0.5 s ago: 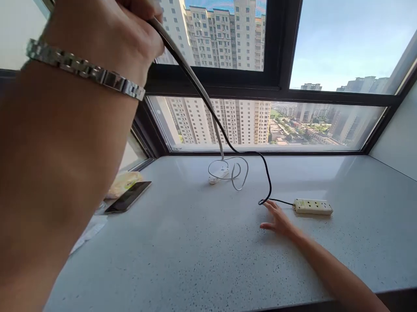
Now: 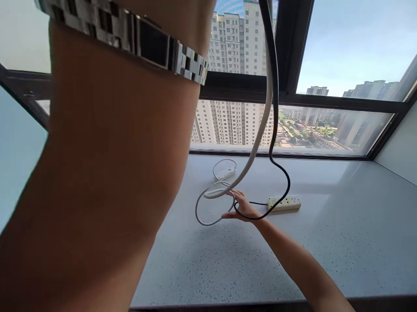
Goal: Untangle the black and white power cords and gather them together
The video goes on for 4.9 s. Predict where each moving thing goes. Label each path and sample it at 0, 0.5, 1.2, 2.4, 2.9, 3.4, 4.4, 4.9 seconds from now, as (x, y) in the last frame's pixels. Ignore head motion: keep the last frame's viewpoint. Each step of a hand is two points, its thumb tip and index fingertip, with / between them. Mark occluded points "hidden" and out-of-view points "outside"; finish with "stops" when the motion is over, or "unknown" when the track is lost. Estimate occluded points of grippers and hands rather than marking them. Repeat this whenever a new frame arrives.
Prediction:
cream power strip with black cord: hidden (256, 166) (267, 220) (255, 175) (245, 179) (208, 186) (257, 178) (258, 187)
white power strip with white cord: hidden (253, 177) (269, 194) (253, 183) (248, 183) (227, 183) (252, 181) (245, 186)
right hand: (218, 217)/(222, 197) (310, 177)/(315, 183) (302, 195)/(299, 177) (283, 174)/(290, 164) (241, 208)/(238, 216) (264, 227)/(261, 220) (303, 169)/(308, 169) (294, 184)/(300, 190)

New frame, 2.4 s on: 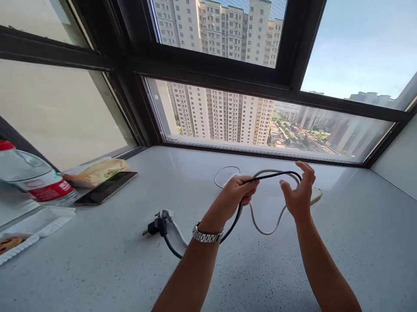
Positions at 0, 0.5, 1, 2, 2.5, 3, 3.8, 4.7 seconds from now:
cream power strip with black cord: (251, 180) (238, 186) (188, 192) (252, 183) (252, 193) (245, 207) (252, 201) (262, 196)
white power strip with white cord: (248, 191) (242, 192) (214, 189) (246, 187) (237, 191) (229, 204) stops
left hand: (262, 182)/(251, 193) (235, 168)/(225, 178) (170, 168)/(149, 177) (228, 176)/(245, 178) (242, 181)/(247, 169) (256, 186)/(257, 187) (265, 218)/(275, 199) (281, 214)/(284, 180)
right hand: (284, 181)/(292, 170) (230, 225)/(225, 233) (258, 251)/(255, 238) (304, 175)/(308, 176) (292, 190)/(297, 198) (309, 171)/(306, 178) (292, 172)/(290, 184) (269, 197)/(270, 189)

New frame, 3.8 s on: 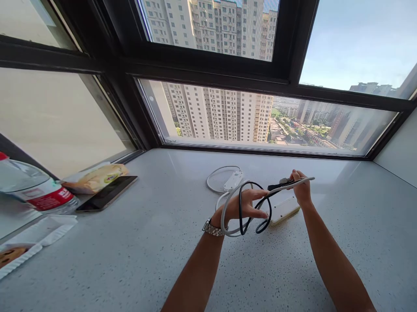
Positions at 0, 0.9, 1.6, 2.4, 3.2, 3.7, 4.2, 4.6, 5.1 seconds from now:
cream power strip with black cord: (254, 199) (264, 195) (299, 182) (282, 177) (256, 179) (253, 180) (255, 178) (255, 180) (264, 174)
white power strip with white cord: (231, 199) (231, 202) (240, 207) (244, 187) stops
left hand: (268, 217)/(278, 196) (284, 212)/(286, 177) (281, 199)/(285, 181) (255, 171)/(258, 176) (242, 172)/(241, 176) (231, 166)/(230, 172) (239, 167)/(243, 167) (241, 172)/(243, 175) (248, 175)/(248, 180)
right hand: (293, 169)/(292, 180) (271, 195)/(272, 187) (307, 171)/(312, 179) (301, 174)/(309, 186) (291, 172)/(298, 187) (292, 175)/(299, 184) (288, 182)/(282, 179) (283, 185)/(281, 180) (291, 172)/(293, 182)

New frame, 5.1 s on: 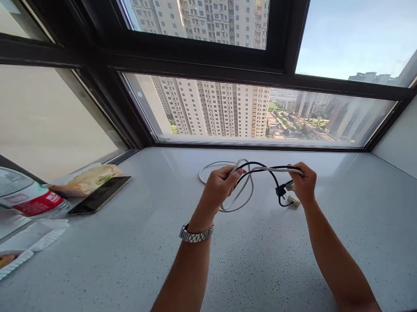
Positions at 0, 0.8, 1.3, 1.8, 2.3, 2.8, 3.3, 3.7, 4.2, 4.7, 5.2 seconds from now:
cream power strip with black cord: (261, 169) (256, 169) (260, 176) (271, 175) (262, 168) (257, 178) (289, 205) (268, 183) (266, 163) (271, 185) (248, 182)
white power strip with white cord: (242, 182) (236, 173) (236, 179) (245, 179) (245, 175) (239, 178) (255, 196) (252, 189) (253, 181) (259, 185) (242, 187)
left hand: (244, 171)/(244, 176) (236, 163)/(239, 171) (225, 159)/(231, 167) (253, 191)/(253, 170) (235, 165)/(237, 173) (216, 167)/(225, 181) (276, 236)/(274, 259) (247, 184)/(246, 193) (241, 172)/(246, 180) (270, 191)/(275, 191) (245, 166)/(254, 164)
right hand: (288, 166)/(291, 176) (270, 177)/(268, 193) (274, 180)/(276, 183) (296, 161)/(296, 170) (289, 166)/(288, 172) (275, 179)/(270, 166) (276, 196)/(269, 169) (291, 166)/(297, 174) (296, 147)/(306, 152) (280, 150)/(286, 158) (256, 226)/(254, 198)

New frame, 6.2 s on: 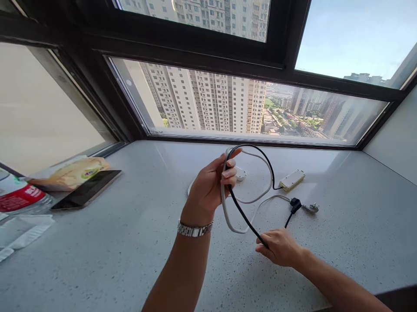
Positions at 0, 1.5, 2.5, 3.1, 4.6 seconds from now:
cream power strip with black cord: (238, 186) (238, 188) (240, 193) (237, 192) (248, 187)
white power strip with white cord: (235, 191) (225, 187) (224, 187) (225, 186) (222, 194)
left hand: (225, 156)/(239, 147) (200, 153)/(209, 146) (211, 154)/(209, 162) (199, 152)/(216, 153) (199, 157)/(196, 164)
right hand: (255, 248)/(260, 249) (308, 206)/(317, 215) (325, 209)/(329, 213) (335, 215)/(346, 224) (341, 203)/(352, 213)

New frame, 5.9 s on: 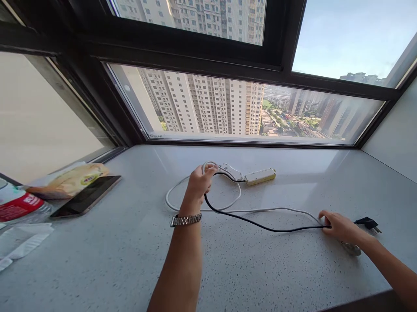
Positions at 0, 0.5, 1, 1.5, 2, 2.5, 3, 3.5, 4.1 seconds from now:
cream power strip with black cord: (238, 214) (253, 211) (262, 188) (268, 182) (261, 183) (258, 181) (249, 186) (242, 190) (264, 202)
white power strip with white cord: (218, 199) (233, 198) (242, 192) (256, 193) (251, 194) (249, 196) (243, 195) (239, 197) (245, 195)
left hand: (219, 167)/(216, 168) (248, 182)/(238, 187) (266, 182)/(258, 190) (265, 186)/(261, 191) (256, 183)/(257, 184) (259, 176)/(248, 183) (244, 163)/(239, 171) (226, 159)/(223, 166) (252, 170)/(236, 184)
right hand: (323, 229)/(318, 222) (321, 192)/(321, 191) (263, 173)/(271, 183) (300, 145)/(310, 153) (305, 152)/(313, 160) (300, 172)/(301, 171) (249, 232)/(249, 227) (260, 240)/(259, 228) (333, 173)/(338, 179)

